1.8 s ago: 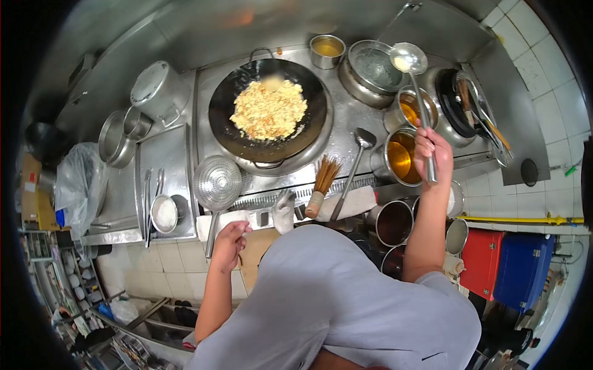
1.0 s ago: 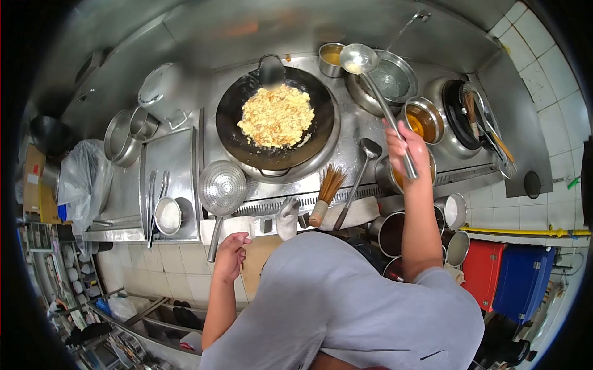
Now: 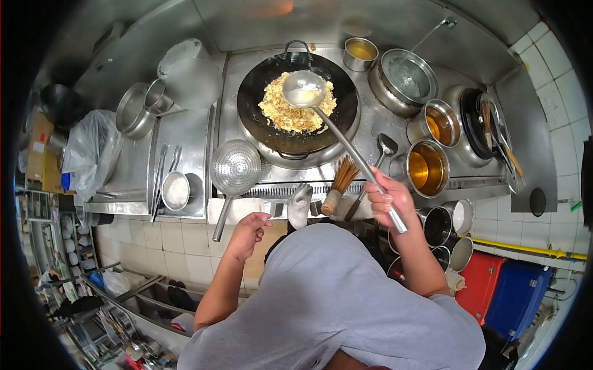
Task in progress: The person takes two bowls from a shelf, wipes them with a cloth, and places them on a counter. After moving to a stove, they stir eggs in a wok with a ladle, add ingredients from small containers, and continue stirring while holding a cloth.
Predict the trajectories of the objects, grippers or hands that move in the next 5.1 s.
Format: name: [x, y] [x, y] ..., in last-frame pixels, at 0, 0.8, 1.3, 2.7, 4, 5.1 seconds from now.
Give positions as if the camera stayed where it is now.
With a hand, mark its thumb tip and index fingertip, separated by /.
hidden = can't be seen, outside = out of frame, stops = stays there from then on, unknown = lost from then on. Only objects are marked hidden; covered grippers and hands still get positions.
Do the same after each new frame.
long steel ladle: [332, 127] [333, 134] [331, 135] [363, 128] [309, 128] [360, 86]
left hand: [263, 217]/[269, 217] [265, 222]/[270, 222] [265, 220]/[269, 219] [267, 218]/[270, 218] [259, 223]/[264, 223] [253, 223]/[258, 222]
right hand: [374, 174]/[362, 168] [371, 176]/[356, 169] [370, 179]/[358, 169] [412, 181]/[401, 168] [380, 196]/[370, 171] [393, 146]/[392, 126]

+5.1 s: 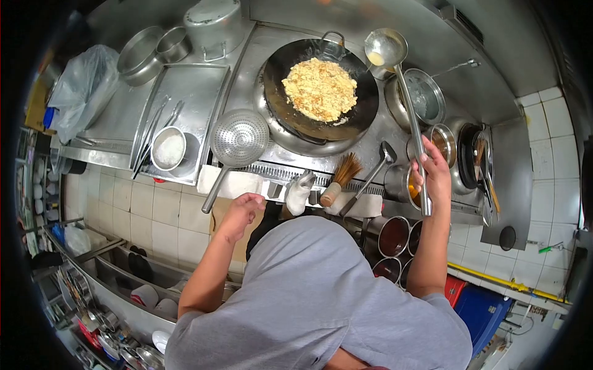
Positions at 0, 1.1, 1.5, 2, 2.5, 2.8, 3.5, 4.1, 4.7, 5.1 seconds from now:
long steel ladle: [405, 95] [403, 111] [373, 75] [347, 71] [391, 97] [392, 103] [378, 105] [368, 100] [353, 111] [348, 141]
black two-handled wok: [321, 90] [321, 90] [321, 90] [321, 90] [321, 90] [321, 90] [321, 90] [321, 90] [321, 90] [319, 109]
scrambled eggs: [320, 90] [320, 90] [320, 90] [320, 90] [320, 90] [320, 90] [320, 90] [324, 91] [319, 95] [334, 98]
left hand: [259, 199]/[262, 199] [263, 190]/[267, 190] [253, 197]/[256, 197] [250, 202]/[254, 202] [258, 196]/[261, 198] [265, 191]/[268, 191] [266, 190]/[270, 190] [282, 182]/[284, 182] [307, 162]/[304, 152] [329, 157]/[321, 159]
right hand: [421, 155]/[421, 138] [420, 177]/[420, 157] [391, 128]/[391, 111] [368, 116]/[365, 103] [406, 161]/[408, 142] [413, 175]/[410, 151] [376, 174]/[385, 153] [366, 165]/[373, 145] [369, 182]/[372, 159] [389, 235]/[386, 205]

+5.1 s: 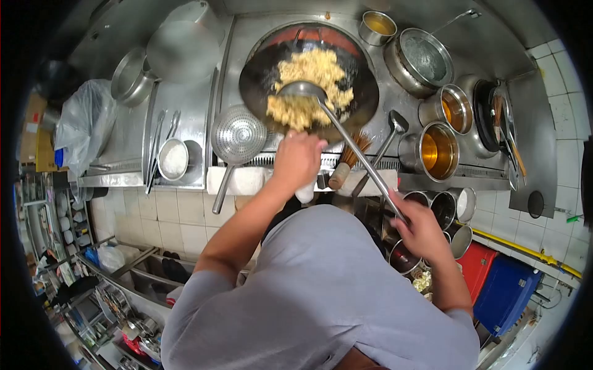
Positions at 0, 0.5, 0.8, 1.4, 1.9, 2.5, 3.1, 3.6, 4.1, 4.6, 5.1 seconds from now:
long steel ladle: [335, 122] [340, 107] [342, 127] [340, 103] [357, 99] [320, 99] [320, 100] [329, 74] [371, 114] [345, 149] [334, 135]
black two-handled wok: [309, 91] [311, 80] [309, 83] [305, 85] [309, 71] [309, 71] [309, 71] [309, 71] [309, 71] [307, 90] [301, 83]
scrambled eggs: [310, 79] [316, 65] [311, 72] [306, 55] [301, 72] [290, 82] [289, 83] [302, 75] [313, 85] [310, 94] [307, 70]
left hand: [321, 141]/[313, 145] [323, 147]/[316, 152] [317, 150]/[310, 154] [314, 160]/[307, 162] [302, 150]/[297, 133] [265, 173]/[260, 164] [271, 173]/[267, 164] [281, 172]/[277, 163] [302, 143]/[298, 133] [320, 145]/[311, 149] [313, 152]/[303, 155]
right hand: [394, 221]/[387, 188] [378, 194]/[375, 166] [388, 226]/[386, 194] [376, 203]/[378, 170] [384, 176]/[386, 151] [353, 171]/[353, 147] [358, 186]/[358, 160] [345, 132]/[349, 110] [394, 193]/[395, 169] [396, 233]/[390, 205] [376, 225]/[375, 198]

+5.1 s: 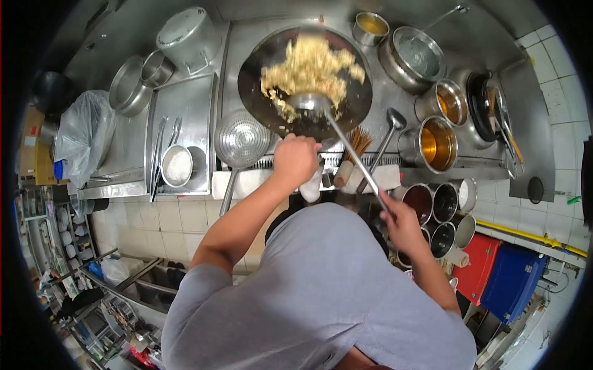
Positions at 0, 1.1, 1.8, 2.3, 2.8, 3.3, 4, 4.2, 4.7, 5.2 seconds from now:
long steel ladle: [339, 132] [359, 85] [338, 77] [351, 91] [319, 110] [321, 80] [360, 122] [357, 163] [336, 120] [335, 99]
black two-handled wok: [305, 84] [309, 73] [309, 73] [309, 73] [309, 73] [309, 73] [311, 75] [310, 99] [307, 92] [307, 83]
scrambled eggs: [310, 70] [310, 71] [303, 74] [302, 81] [300, 86] [302, 79] [310, 80] [314, 102] [311, 65] [313, 55]
left hand: [320, 150]/[311, 153] [302, 169]/[295, 153] [269, 172]/[262, 164] [272, 173]/[266, 165] [274, 177]/[268, 169] [276, 178]/[270, 170] [318, 133]/[311, 134] [328, 155]/[319, 160] [323, 167]/[315, 170] [318, 157]/[312, 160]
right hand: [386, 216]/[383, 189] [360, 146]/[365, 128] [348, 132]/[352, 111] [375, 157]/[375, 136] [356, 179]/[352, 157] [350, 131]/[350, 113] [401, 208]/[402, 184] [415, 234]/[411, 208] [381, 198]/[377, 174] [375, 176]/[371, 155]

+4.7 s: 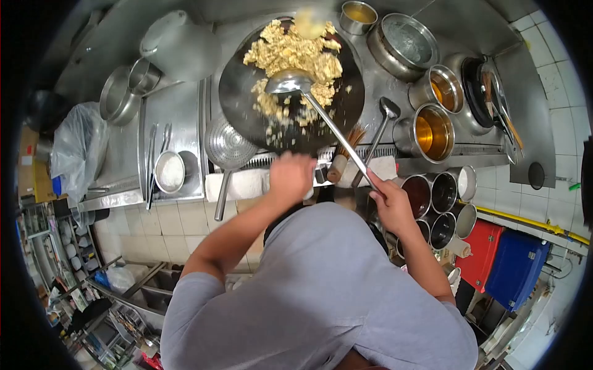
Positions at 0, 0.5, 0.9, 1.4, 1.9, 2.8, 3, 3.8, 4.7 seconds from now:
long steel ladle: [324, 116] [322, 94] [340, 120] [318, 79] [306, 92] [309, 100] stops
black two-handled wok: [292, 88] [292, 79] [292, 66] [272, 70] [272, 70] [310, 68] [312, 67] [310, 66] [308, 64]
scrambled eggs: [295, 60] [297, 49] [292, 68] [285, 69] [289, 75] [313, 63] stops
left hand: [313, 165]/[305, 168] [308, 154]/[302, 158] [304, 133]/[298, 121] [327, 208]/[339, 182] [243, 246]/[393, 172] [301, 127]/[299, 117] stops
right hand: [375, 194]/[369, 170] [368, 172]/[362, 150] [394, 191]/[390, 168] [350, 156]/[349, 134] [342, 156]/[342, 134] [361, 197]/[359, 195] [358, 187]/[357, 184] [364, 176]/[360, 175] [360, 180]/[356, 179]

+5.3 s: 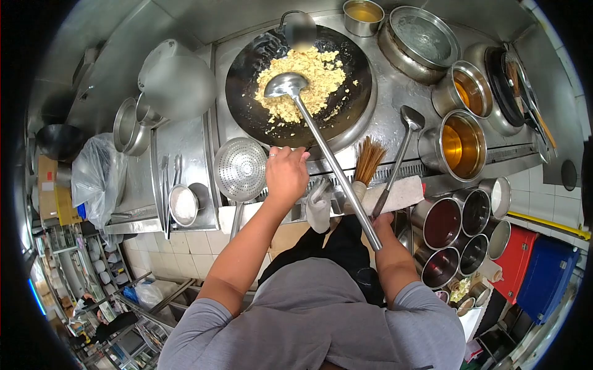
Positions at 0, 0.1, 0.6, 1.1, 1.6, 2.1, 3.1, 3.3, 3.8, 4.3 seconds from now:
long steel ladle: [311, 124] [311, 124] [311, 124] [311, 124] [311, 124] [311, 124] [312, 128] [308, 115] [316, 98] [356, 68]
scrambled eggs: [309, 80] [309, 80] [309, 80] [309, 80] [309, 80] [309, 80] [293, 85] [289, 89] [292, 80] [298, 89]
left hand: [304, 155]/[303, 151] [304, 155]/[303, 151] [304, 156]/[303, 152] [304, 156]/[302, 151] [304, 156]/[302, 151] [304, 156]/[302, 151] [306, 156]/[302, 159] [306, 161]/[302, 158] [282, 229]/[277, 216] [293, 199]/[285, 183]
right hand: [384, 200]/[381, 202] [384, 200]/[381, 202] [386, 202]/[381, 202] [385, 203]/[381, 204] [383, 200]/[380, 201] [385, 202]/[382, 202] [362, 235]/[357, 213] [338, 200]/[336, 166] [350, 176]/[345, 147] [379, 136]/[378, 109]

